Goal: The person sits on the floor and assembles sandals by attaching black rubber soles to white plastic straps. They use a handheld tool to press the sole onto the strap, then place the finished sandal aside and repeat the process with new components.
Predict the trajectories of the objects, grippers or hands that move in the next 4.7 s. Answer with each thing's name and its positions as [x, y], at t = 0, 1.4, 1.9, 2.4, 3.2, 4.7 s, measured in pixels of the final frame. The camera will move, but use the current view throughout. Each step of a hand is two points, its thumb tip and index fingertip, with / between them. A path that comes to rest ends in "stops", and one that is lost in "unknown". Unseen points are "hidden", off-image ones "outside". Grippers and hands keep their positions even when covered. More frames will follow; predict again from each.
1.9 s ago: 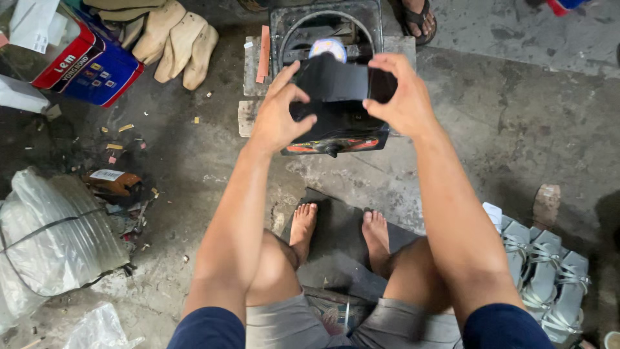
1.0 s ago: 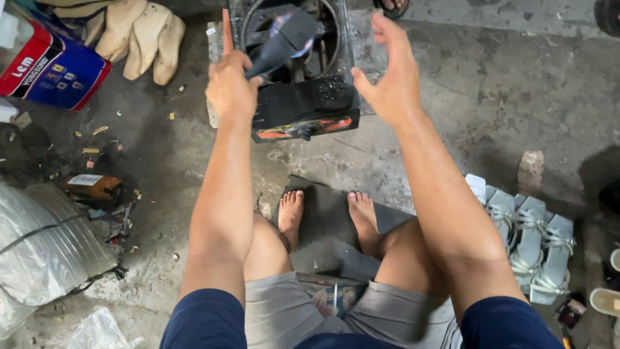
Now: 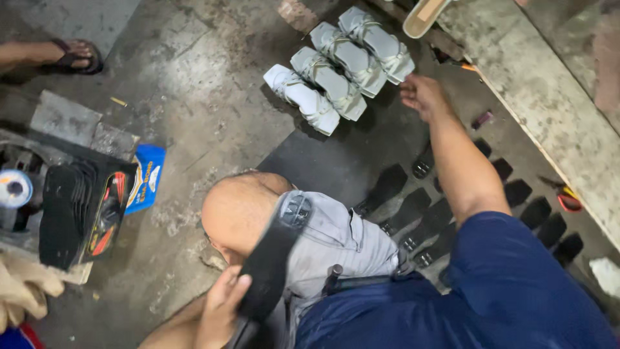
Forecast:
black rubber sole: [274, 254] [284, 261] [284, 261] [284, 261] [284, 261] [291, 283]
white strappy sandal: hidden [109, 197] [15, 139] [33, 183] [46, 167] [231, 332]
left hand: [237, 284]/[237, 270] [195, 244]/[107, 200] [186, 195]/[156, 181] [191, 195]/[164, 181] [72, 215]/[38, 228] [203, 328]/[187, 293]
right hand: [408, 73]/[403, 75] [213, 214]/[189, 202] [39, 135]/[25, 119] [38, 173]/[28, 158] [85, 136]/[75, 126] [271, 275]/[259, 260]

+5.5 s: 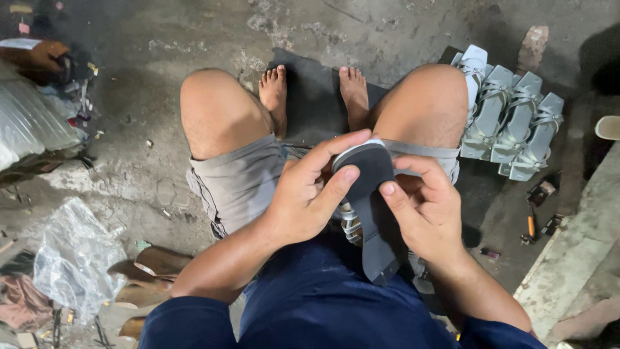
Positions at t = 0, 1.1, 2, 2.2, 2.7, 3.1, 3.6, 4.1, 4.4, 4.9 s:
black rubber sole: [375, 208] [384, 188] [369, 189] [375, 188] [368, 177] [373, 189] [359, 154] [351, 146] [349, 151] [361, 159]
white strappy sandal: [351, 199] [366, 162] [387, 156] [391, 154] [380, 143] [392, 156] [358, 168] [360, 158] [360, 160] [381, 163]
left hand: [354, 173]/[362, 134] [369, 209]/[367, 181] [375, 179]/[379, 150] [374, 175]/[376, 156] [355, 153]/[356, 142] [378, 158]/[375, 145] [324, 141]/[314, 116] [386, 170]/[397, 151] [393, 172]/[401, 151] [393, 172]/[400, 157]
right hand: [386, 189]/[393, 165] [418, 154]/[433, 143] [406, 165]/[413, 154] [404, 166]/[413, 154] [410, 155]/[417, 144] [411, 164]/[408, 152] [414, 174]/[422, 152] [397, 168]/[404, 156] [404, 171]/[411, 156] [419, 175]/[420, 161]

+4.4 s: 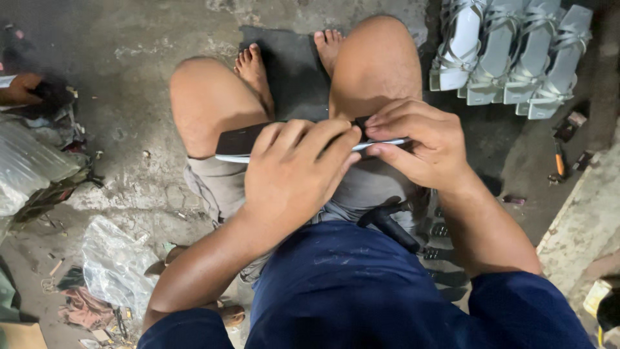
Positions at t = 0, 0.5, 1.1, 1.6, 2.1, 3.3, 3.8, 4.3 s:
black rubber sole: [315, 136] [335, 142] [356, 146] [456, 235] [343, 184] [339, 130] stops
white strappy sandal: [315, 152] [339, 150] [350, 156] [437, 273] [342, 223] [336, 162] [342, 166] [339, 165]
left hand: [350, 160]/[351, 136] [352, 160]/[354, 142] [346, 171]/[345, 147] [407, 264]/[423, 243] [311, 240]/[293, 221] [320, 194]/[304, 177] stops
right hand: [371, 150]/[375, 133] [389, 151]/[388, 135] [403, 154]/[393, 140] [505, 315]/[507, 283] [340, 268]/[331, 229] [316, 181]/[316, 170] [341, 170]/[335, 155] [328, 178]/[324, 167]

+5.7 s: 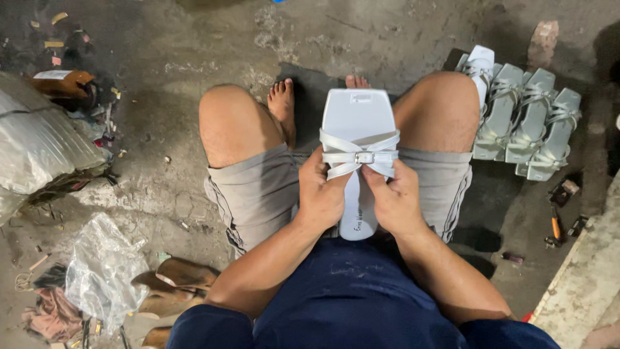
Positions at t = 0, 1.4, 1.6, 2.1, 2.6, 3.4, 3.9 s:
white strappy sandal: [358, 155] [336, 196] [343, 195] [338, 193] [335, 190] [335, 195] [331, 200]
black-handled hammer tool: hidden [416, 245] [435, 239] [413, 232] [402, 223] [400, 203] [398, 202]
left hand: [357, 166]/[353, 147] [339, 195]/[330, 134] [339, 225]/[344, 144] [341, 229]/[342, 151] [340, 228]/[340, 152] [333, 210]/[338, 159] [332, 205]/[329, 135]
right hand: [368, 169]/[363, 162] [403, 253]/[414, 225] [431, 242]/[436, 216] [375, 236]/[376, 226] [358, 229]/[357, 220] [361, 214]/[360, 204] [358, 212]/[356, 201]

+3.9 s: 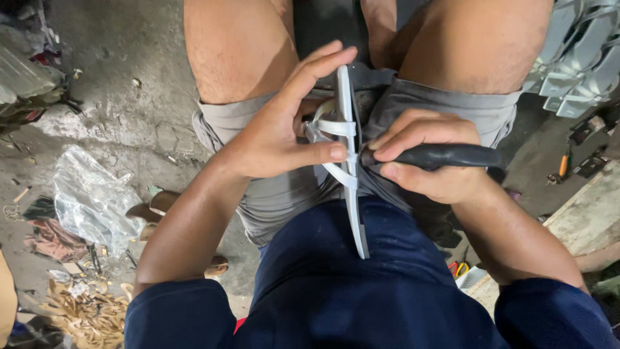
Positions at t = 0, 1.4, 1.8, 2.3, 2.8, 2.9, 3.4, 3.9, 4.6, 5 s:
black rubber sole: [357, 155] [382, 119] [382, 117] [385, 120] [390, 117] [392, 123] [402, 140] [385, 153] [370, 169] [362, 148]
white strappy sandal: [346, 155] [369, 124] [370, 120] [374, 121] [378, 119] [380, 128] [386, 149] [372, 153] [364, 169] [358, 152]
black-handled hammer tool: [433, 156] [467, 137] [463, 140] [469, 135] [481, 136] [482, 156] [509, 142] [471, 186] [442, 192] [442, 195]
left hand: [347, 162]/[346, 55] [371, 154]/[388, 67] [371, 153]/[380, 71] [379, 158]/[385, 78] [380, 139]/[390, 69] [384, 146]/[395, 72] [400, 155]/[413, 109] [379, 197]/[401, 122] [369, 194]/[391, 158] [369, 207]/[387, 182]
right hand: [380, 169]/[379, 155] [405, 154]/[406, 140] [406, 157]/[406, 145] [407, 163]/[402, 150] [415, 149]/[418, 135] [415, 157]/[419, 144] [432, 168]/[434, 151] [414, 199]/[413, 189] [390, 199]/[392, 190] [398, 209]/[396, 198]

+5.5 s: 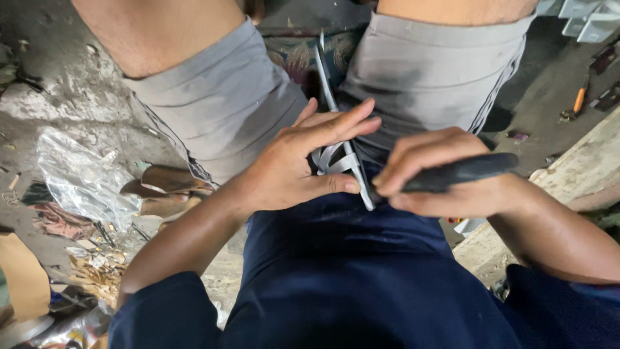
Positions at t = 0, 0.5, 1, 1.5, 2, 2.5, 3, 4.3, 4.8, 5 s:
black rubber sole: [347, 131] [355, 121] [354, 130] [345, 120] [344, 128] [346, 128] [346, 125] [372, 164] [367, 155] [368, 162]
white strappy sandal: [340, 141] [348, 130] [347, 132] [338, 125] [337, 133] [337, 133] [337, 149] [364, 169] [358, 164] [360, 169]
black-handled hammer tool: [448, 175] [436, 167] [442, 185] [433, 189] [434, 193] [445, 190] [439, 195] [463, 208] [432, 191] [404, 185]
left hand: [360, 196]/[372, 105] [358, 193]/[382, 117] [374, 162]/[374, 98] [343, 199]/[355, 97] [346, 210]/[358, 125] [337, 208]/[340, 100] [346, 206]/[357, 135] [362, 211]/[376, 114] [353, 194]/[347, 88] [354, 194]/[349, 91]
right hand: [391, 200]/[383, 189] [389, 192]/[381, 181] [384, 182]/[396, 144] [385, 202]/[383, 189] [380, 207]/[379, 196] [386, 216]/[384, 204] [390, 223]/[386, 211] [391, 219]/[390, 204] [423, 175]/[398, 135] [416, 189]/[399, 145]

